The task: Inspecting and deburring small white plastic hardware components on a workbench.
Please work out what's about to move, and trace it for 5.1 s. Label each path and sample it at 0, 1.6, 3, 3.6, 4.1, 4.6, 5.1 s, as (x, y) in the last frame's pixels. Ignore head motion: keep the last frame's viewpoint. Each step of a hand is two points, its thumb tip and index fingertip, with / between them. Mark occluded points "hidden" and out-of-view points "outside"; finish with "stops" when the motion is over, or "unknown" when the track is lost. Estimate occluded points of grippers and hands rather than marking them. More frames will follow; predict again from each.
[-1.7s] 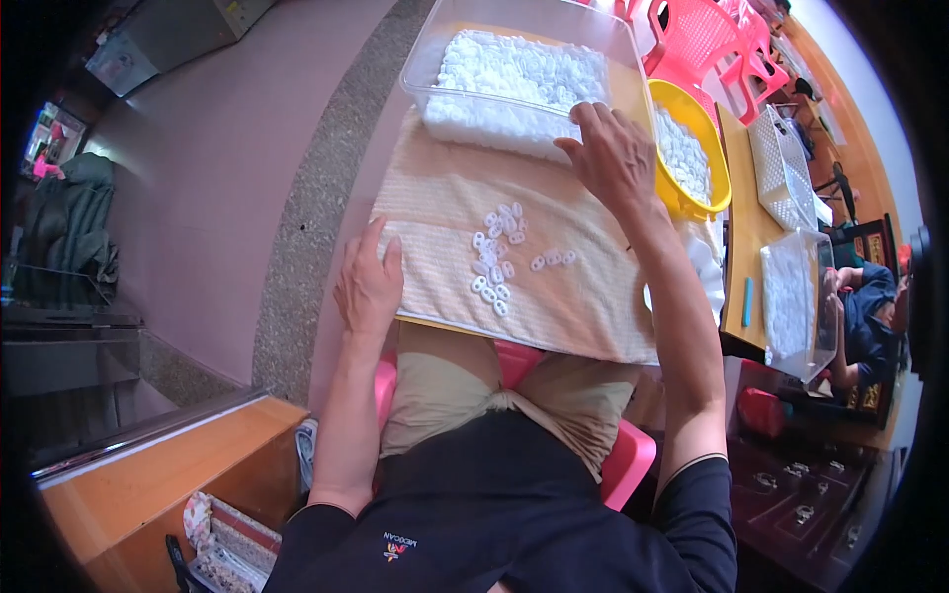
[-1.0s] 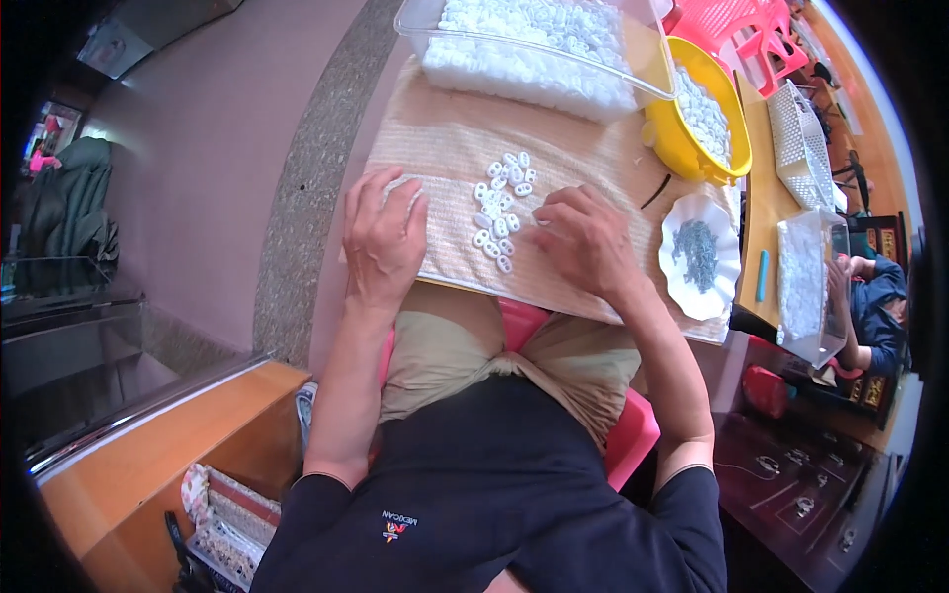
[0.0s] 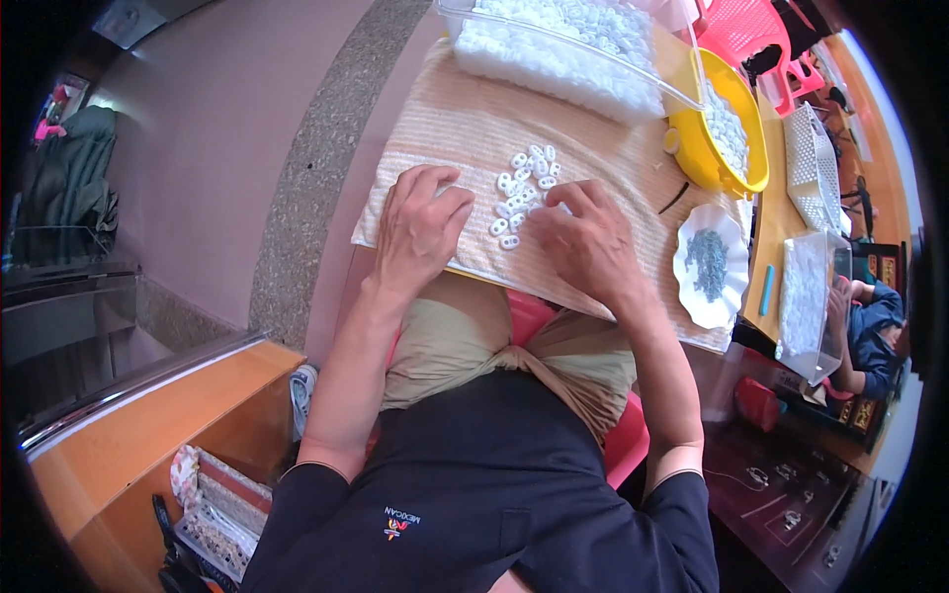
tiny metal spring: hidden hidden hidden hidden (692, 265) (690, 263) (670, 268)
right hand: (548, 231)/(542, 218) (534, 259)/(540, 245) (689, 271)/(688, 263) (687, 266)/(689, 260) stops

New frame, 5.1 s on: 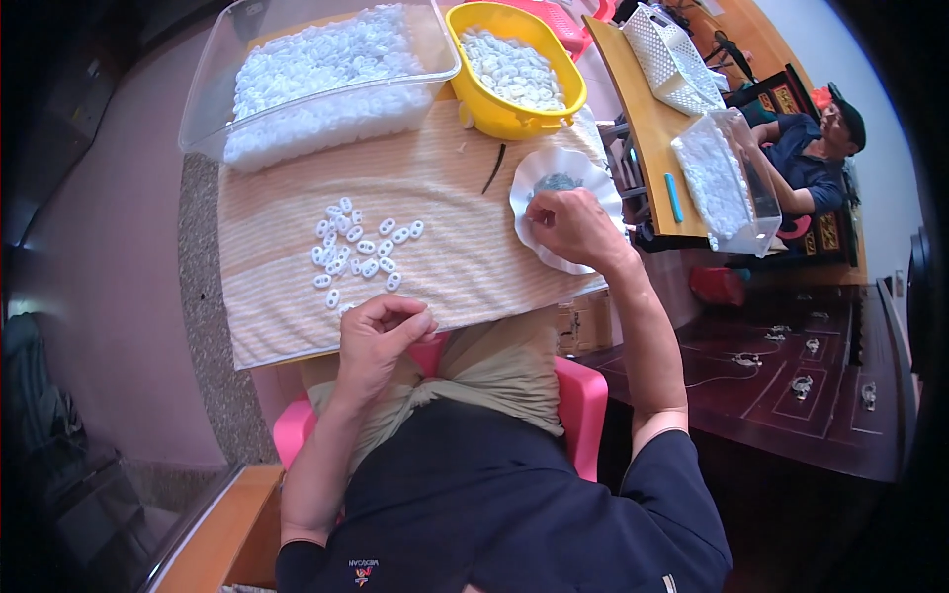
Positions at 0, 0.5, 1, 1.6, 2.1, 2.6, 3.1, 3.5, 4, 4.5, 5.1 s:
tiny metal spring: (525, 237) (497, 259) (466, 284) (436, 302) (438, 302) (435, 305) (436, 306) hidden hidden hidden (432, 298)
right hand: (540, 223)/(538, 215) (545, 224)/(544, 217) (477, 282)/(472, 276) (444, 301)/(435, 300) (445, 299)/(434, 301) (442, 302)/(436, 303) (442, 303)/(437, 301) (441, 306)/(439, 304) (440, 303)/(435, 303) (441, 300)/(433, 303) (448, 286)/(438, 285)

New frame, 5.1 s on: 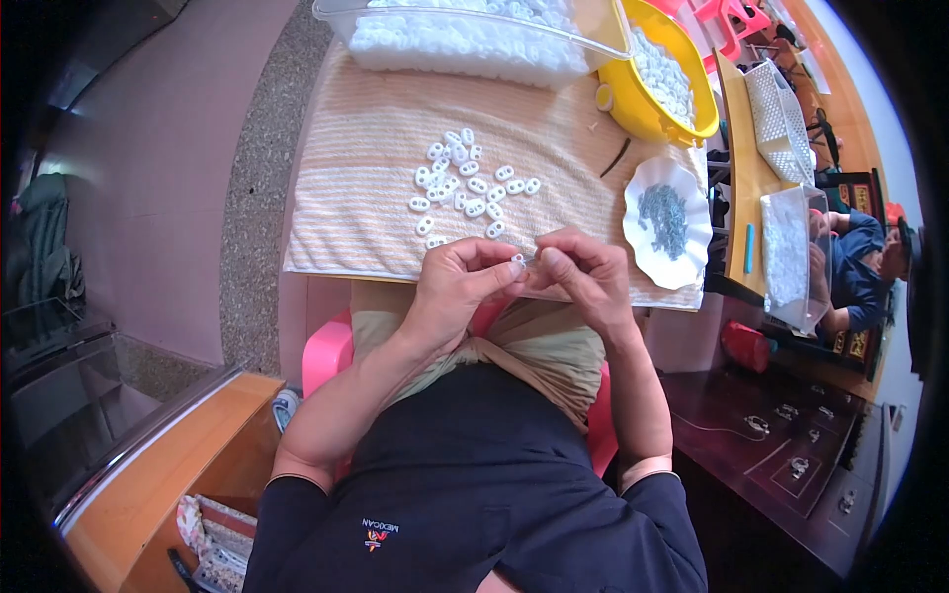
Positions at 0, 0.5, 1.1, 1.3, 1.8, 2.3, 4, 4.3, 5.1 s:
white oval two-hole plastic shell: (532, 185) (533, 185) hidden hidden hidden (552, 225) (536, 253) (535, 254) (529, 257)
right hand: (547, 253)/(536, 249) (535, 198)/(543, 181) (543, 209)/(544, 191) (543, 212)/(542, 196) (551, 221)/(548, 203) (551, 235)/(548, 217) (537, 267)/(530, 239) (537, 268)/(529, 241) (531, 272)/(522, 246)

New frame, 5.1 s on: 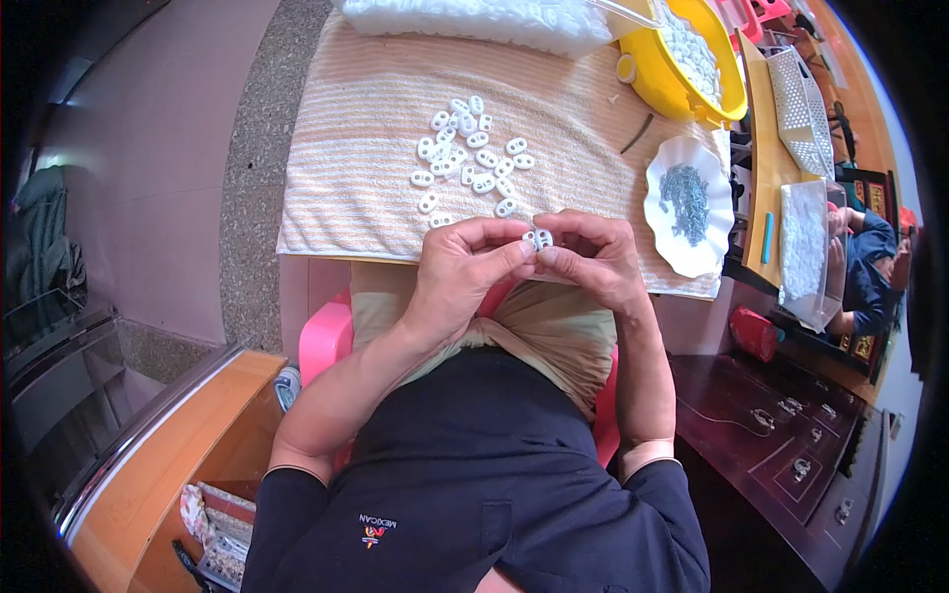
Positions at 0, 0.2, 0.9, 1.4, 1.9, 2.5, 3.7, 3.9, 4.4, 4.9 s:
white oval two-hole plastic shell: (543, 239) (544, 239) (546, 242) (545, 243) (540, 251) (541, 261) hidden hidden hidden hidden
left hand: (525, 244)/(531, 230) (525, 244)/(531, 230) (526, 247)/(531, 231) (525, 246)/(528, 230) (524, 255)/(518, 244) (527, 259)/(523, 257) (529, 252)/(530, 244) (532, 252)/(531, 244) (499, 215)/(499, 211) (452, 184)/(445, 171)
right hand: (544, 254)/(535, 226) (546, 253)/(537, 225) (547, 258)/(538, 226) (548, 260)/(536, 224) (538, 268)/(532, 234) (536, 278)/(533, 244) (690, 132)/(690, 121) (726, 73)/(740, 64) (573, 186)/(577, 167) (522, 203)/(523, 187)

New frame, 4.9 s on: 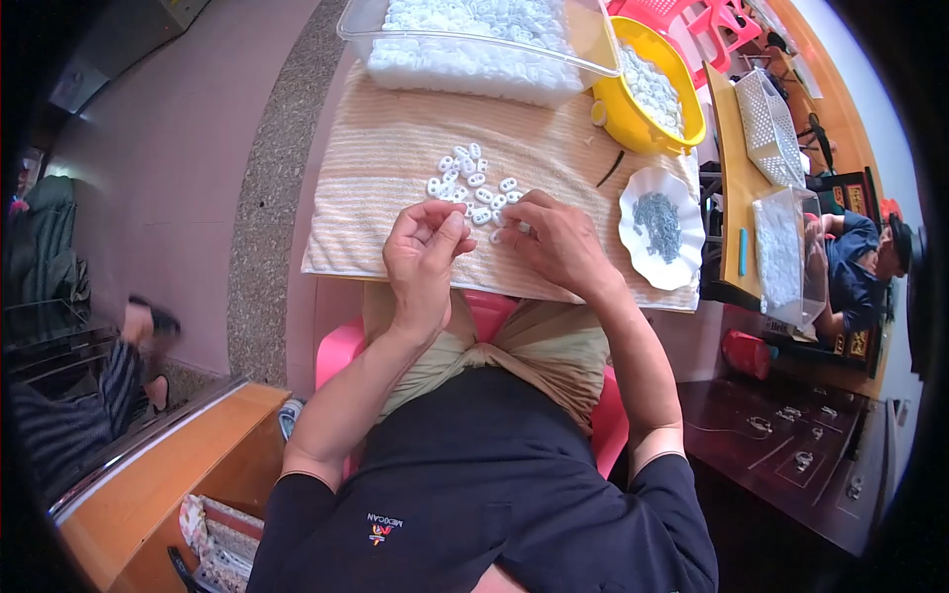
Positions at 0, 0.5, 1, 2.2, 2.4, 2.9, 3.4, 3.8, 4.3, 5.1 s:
white oval two-hole plastic shell: (480, 215) (479, 216) (504, 210) (510, 236) (514, 237) (512, 244) (514, 255) stops
left hand: (455, 215)/(449, 205) (438, 207)/(432, 198) (450, 210)/(446, 202) (500, 237)/(503, 229) (498, 239)/(504, 230) (497, 242)/(504, 235) (499, 251)/(500, 250) stops
right hand: (514, 233)/(514, 220) (489, 229)/(492, 213) (511, 212)/(509, 208) (523, 232)/(509, 226) (526, 237)/(511, 226) (515, 261)/(511, 233) (510, 276)/(511, 242) stops

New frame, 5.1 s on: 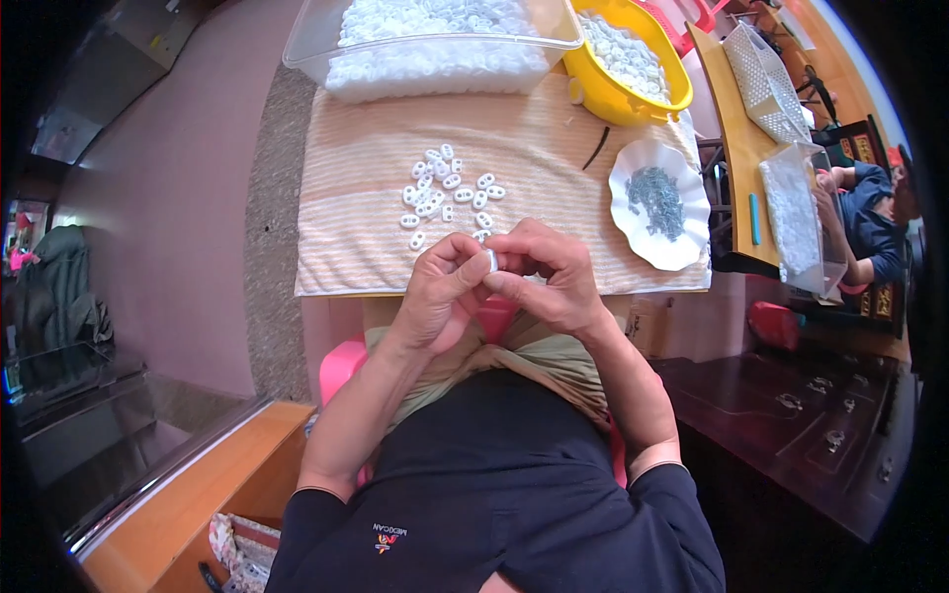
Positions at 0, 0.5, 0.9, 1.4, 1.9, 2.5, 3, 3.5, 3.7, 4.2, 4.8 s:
white oval two-hole plastic shell: (491, 261) (493, 255) (507, 255) (505, 262) (503, 269) (513, 274) (519, 276) (512, 280) (504, 273) (504, 270) (508, 279)
blue folding knife: (755, 219) (755, 219) (755, 219) (755, 219) (751, 213) (760, 211) (567, 267) (543, 276) (556, 276) (556, 273) (578, 295)
left hand: (479, 258)/(481, 258) (485, 256)/(478, 251) (494, 261)/(498, 247) (491, 264)/(495, 249) (496, 269)/(494, 255) (503, 275)/(506, 263) (525, 289)/(517, 266) (520, 291)/(512, 270) (513, 286)/(507, 264) (514, 289)/(506, 260) (519, 294)/(515, 267)
right hand: (493, 280)/(489, 246) (505, 270)/(495, 251) (523, 259)/(512, 254) (695, 233)/(692, 224) (748, 223)/(758, 223) (753, 223)/(756, 222) (563, 269)/(560, 266) (536, 275)/(530, 267) (548, 272)/(543, 267) (548, 268)/(546, 264) (554, 271)/(546, 256)

